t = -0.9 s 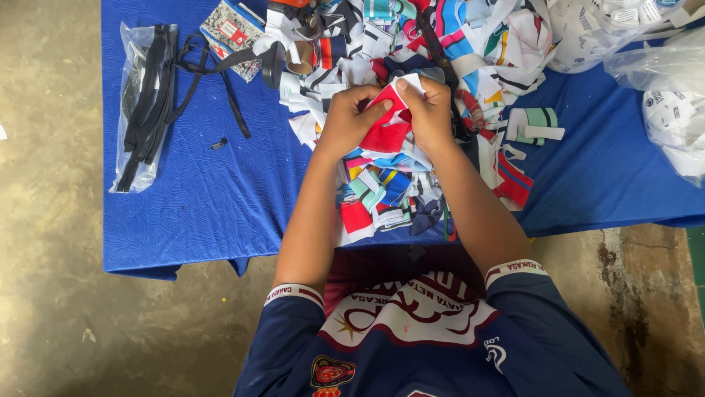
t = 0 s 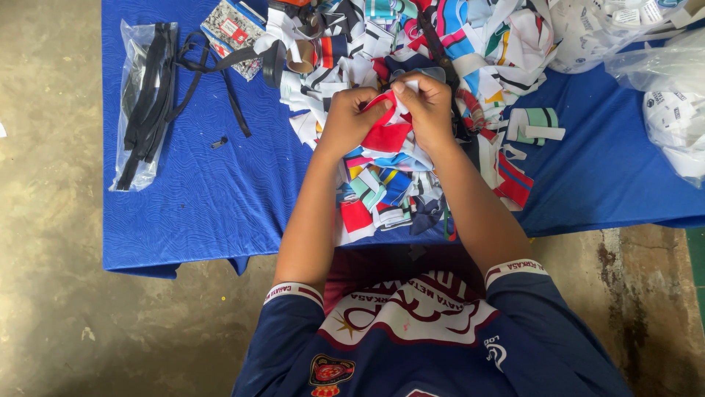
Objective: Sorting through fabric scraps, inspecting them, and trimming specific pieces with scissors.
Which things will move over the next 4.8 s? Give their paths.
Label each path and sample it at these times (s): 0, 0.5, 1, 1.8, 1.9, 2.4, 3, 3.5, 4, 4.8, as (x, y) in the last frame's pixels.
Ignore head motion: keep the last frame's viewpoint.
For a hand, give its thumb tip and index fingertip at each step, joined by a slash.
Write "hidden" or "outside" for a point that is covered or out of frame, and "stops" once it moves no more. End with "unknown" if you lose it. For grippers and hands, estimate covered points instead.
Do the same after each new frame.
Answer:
left hand: (390, 99)/(378, 119) (388, 100)/(382, 116) (385, 95)/(391, 101) (387, 98)/(388, 105) (386, 98)/(382, 111) (386, 98)/(384, 111) (384, 104)/(386, 111) (384, 102)/(389, 105) (384, 101)/(388, 104) (387, 100)/(381, 113)
right hand: (395, 85)/(393, 91) (401, 82)/(399, 85) (396, 86)/(398, 66) (397, 85)/(399, 67) (395, 90)/(400, 66) (395, 93)/(405, 63) (393, 96)/(403, 66) (390, 92)/(388, 70) (400, 84)/(401, 70) (401, 87)/(405, 67)

